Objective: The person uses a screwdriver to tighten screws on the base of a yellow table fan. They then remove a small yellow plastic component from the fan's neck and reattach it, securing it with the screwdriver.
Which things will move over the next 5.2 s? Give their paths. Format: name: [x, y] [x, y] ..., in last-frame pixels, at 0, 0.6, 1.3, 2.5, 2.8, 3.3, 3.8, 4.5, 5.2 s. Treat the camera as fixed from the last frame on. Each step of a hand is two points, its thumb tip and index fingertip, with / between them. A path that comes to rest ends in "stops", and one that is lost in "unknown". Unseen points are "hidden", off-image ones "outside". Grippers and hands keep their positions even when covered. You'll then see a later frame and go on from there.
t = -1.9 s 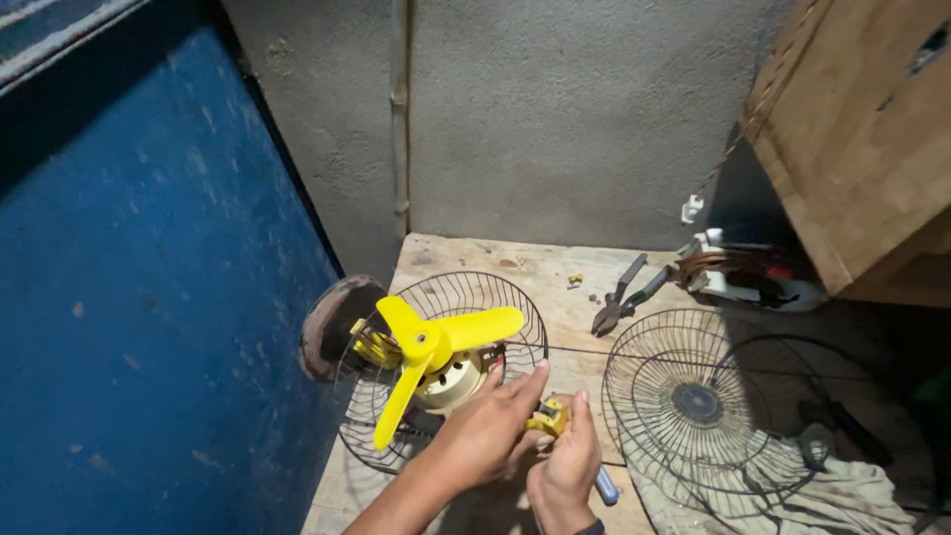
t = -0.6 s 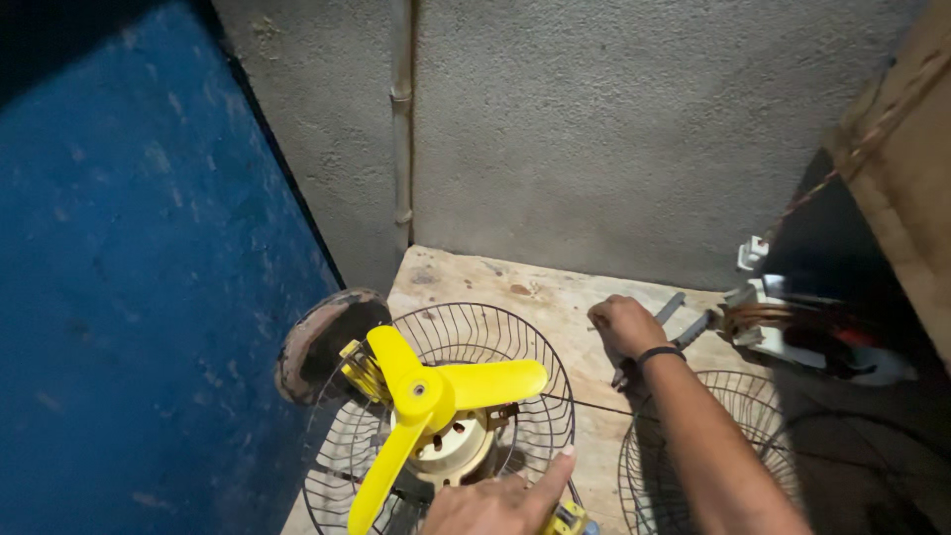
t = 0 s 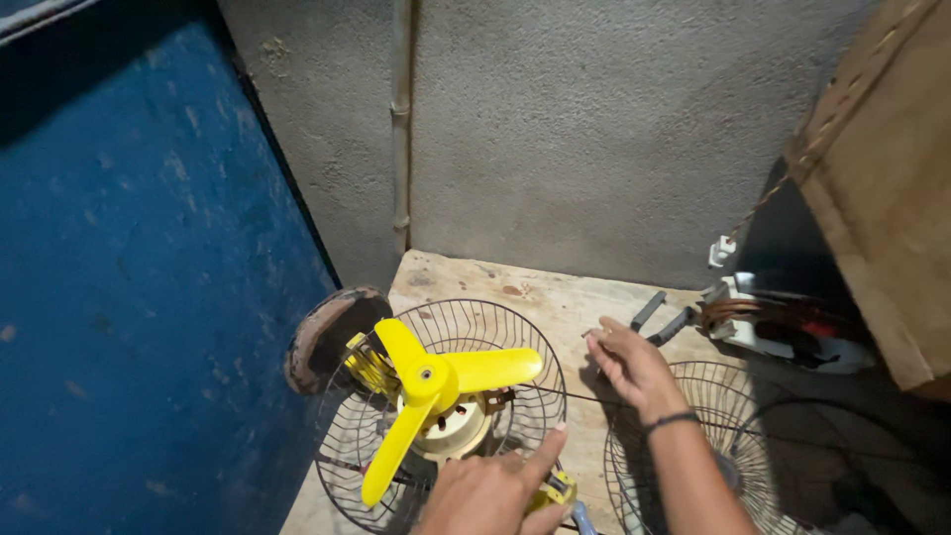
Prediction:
yellow table fan with wire guard: [444, 418] [450, 416] [451, 418] [442, 422] [471, 425] [484, 425] [419, 426] [410, 426] [407, 424]
small yellow plastic piece: hidden [613, 447] [599, 454] [572, 481] [563, 485] [550, 492] [539, 499] [551, 479] [556, 436]
left hand: [558, 514]/[553, 428] [564, 505]/[554, 417] [562, 506]/[556, 419] [556, 516]/[554, 439] outside/[573, 479] outside/[549, 501] outside/[484, 491] stops
right hand: [607, 334]/[601, 320] [628, 448]/[608, 428] [603, 435]/[590, 428] [587, 457]/[563, 436] [577, 488]/[563, 467] [536, 497]/[531, 470] [548, 484]/[539, 464] [568, 463]/[557, 443] [557, 438]/[566, 417]

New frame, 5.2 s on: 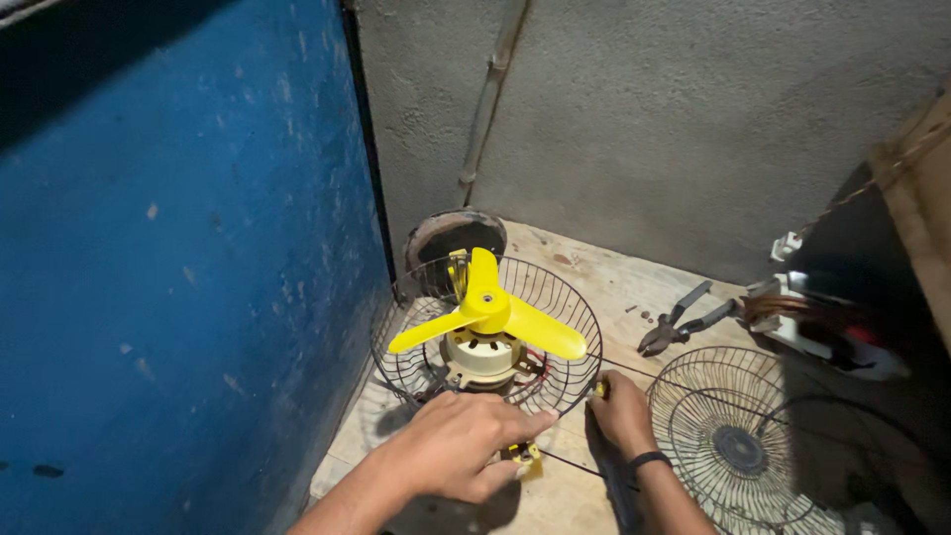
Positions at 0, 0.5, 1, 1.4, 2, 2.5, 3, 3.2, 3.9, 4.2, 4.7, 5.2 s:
small yellow plastic piece: [600, 389] [598, 392] [625, 382] [575, 433] [591, 424] [600, 424] [583, 434] [574, 439] [554, 433] [548, 435] [552, 441] [556, 439]
left hand: [510, 473]/[548, 417] [513, 472]/[552, 414] [517, 470]/[550, 413] [530, 468]/[541, 409] [534, 465]/[546, 426] [537, 467]/[550, 421] [538, 469]/[551, 420] [540, 465]/[543, 415] [534, 453]/[532, 395] [540, 459]/[531, 398] [544, 463]/[529, 434] [541, 466]/[529, 445]
right hand: [591, 397]/[601, 380] [586, 399]/[599, 383] [630, 383]/[620, 376] [586, 436]/[575, 417] [613, 424]/[592, 431] [621, 421]/[598, 432] [600, 438]/[593, 423] [583, 452]/[573, 430] [550, 450]/[559, 428] [568, 448]/[559, 427] [577, 448]/[563, 433] [571, 462]/[565, 436]

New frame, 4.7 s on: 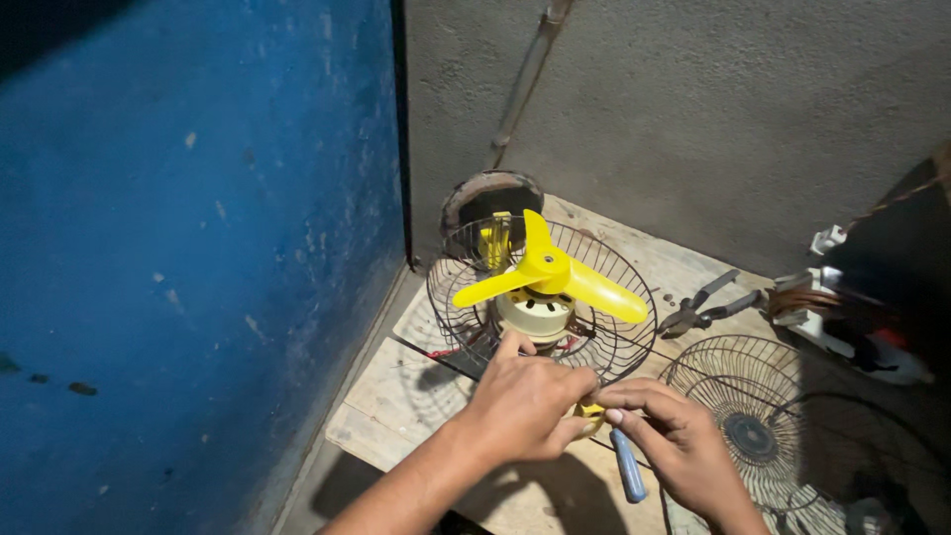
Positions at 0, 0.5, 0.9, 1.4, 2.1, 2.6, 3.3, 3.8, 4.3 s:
small metal screw: hidden hidden hidden hidden hidden [653, 384] [608, 399] stops
left hand: [588, 428]/[576, 398] [586, 432]/[575, 409] [582, 430]/[565, 413] [591, 426]/[574, 412] [591, 424]/[576, 409] [589, 431]/[581, 413] [581, 429]/[584, 408] stops
right hand: [618, 418]/[604, 402] [609, 431]/[605, 406] [608, 433]/[614, 401] [630, 368]/[617, 350] [641, 359]/[646, 359] [659, 393]/[658, 388] [617, 407]/[610, 376] [610, 407]/[608, 382] [617, 412]/[600, 382]

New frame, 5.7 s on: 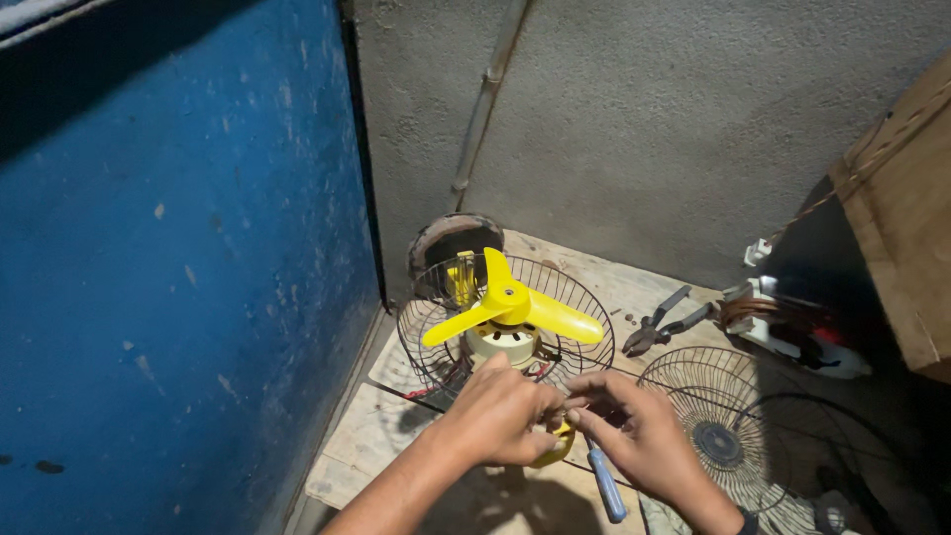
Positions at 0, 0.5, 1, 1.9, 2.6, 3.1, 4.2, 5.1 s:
left hand: [549, 443]/[547, 423] [549, 439]/[551, 394] [552, 439]/[547, 384] [555, 448]/[553, 390] [555, 445]/[551, 389] [556, 444]/[555, 388] stops
right hand: [580, 412]/[575, 385] [573, 410]/[588, 385] [566, 411]/[591, 382] [573, 416]/[596, 385] [568, 419]/[599, 399] [575, 415]/[599, 391] [581, 413]/[602, 380] [565, 397]/[575, 403]

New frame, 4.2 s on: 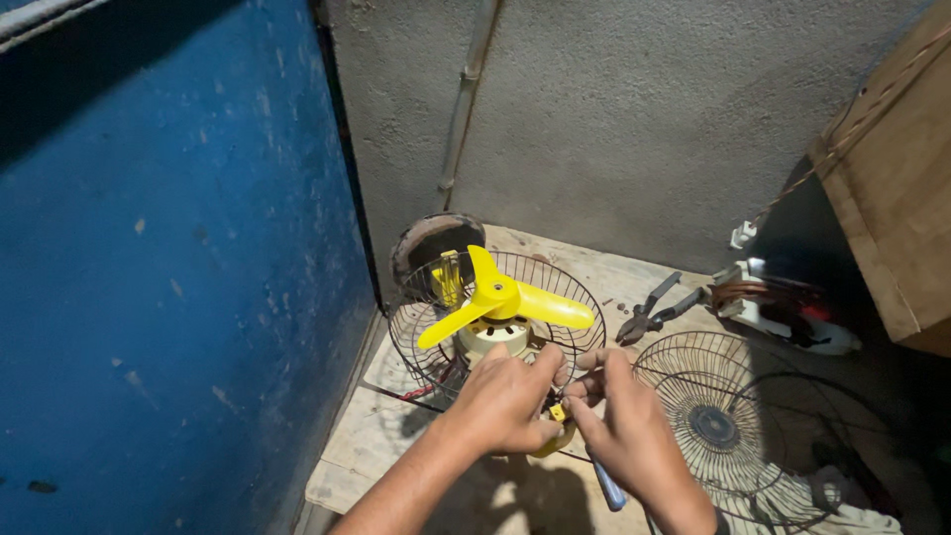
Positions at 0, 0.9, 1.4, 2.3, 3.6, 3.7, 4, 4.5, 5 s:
yellow table fan with wire guard: [493, 334] [493, 328] [492, 328] [491, 332] [497, 327] [497, 326] [497, 328] [504, 328] [513, 326]
small metal screw: hidden hidden [615, 336] [569, 388] [552, 405] [552, 403] hidden hidden hidden
right hand: [569, 398]/[587, 364] [558, 385]/[569, 391] [625, 339]/[615, 331] [596, 418]/[575, 388] [561, 411]/[564, 400] [562, 410]/[566, 395] [557, 401]/[566, 382] [566, 401]/[572, 388] [562, 417]/[572, 408]

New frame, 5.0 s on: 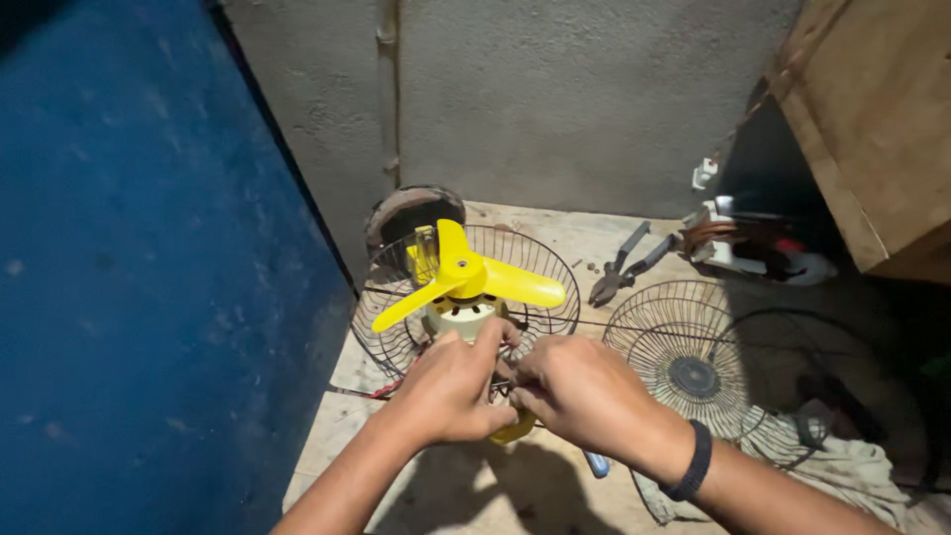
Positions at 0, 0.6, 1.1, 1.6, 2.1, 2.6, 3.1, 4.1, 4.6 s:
yellow table fan with wire guard: [464, 312] [500, 304] [475, 309] [432, 320] [424, 324] [420, 326] [419, 321] [432, 325] [418, 322]
small yellow plastic piece: hidden hidden hidden hidden hidden hidden [445, 419] [427, 426] [395, 414]
blue-handled screwdriver: [597, 464] [597, 464] [597, 464] [597, 464] [597, 464] [597, 464] [597, 464] [577, 417] [571, 403]
left hand: [507, 415]/[507, 342] [523, 407]/[533, 340] [476, 412]/[489, 334] [464, 429]/[468, 333] [461, 437]/[461, 341] [457, 430]/[455, 329] [436, 443]/[395, 367] [454, 424]/[408, 396] [418, 414]/[381, 391]
right hand: [522, 402]/[532, 391] [540, 389]/[547, 374] [502, 407]/[495, 382] [473, 422]/[470, 410] [479, 424]/[467, 412] [443, 407]/[443, 382] [484, 399]/[475, 388] [469, 417]/[456, 396] [565, 423]/[580, 400]

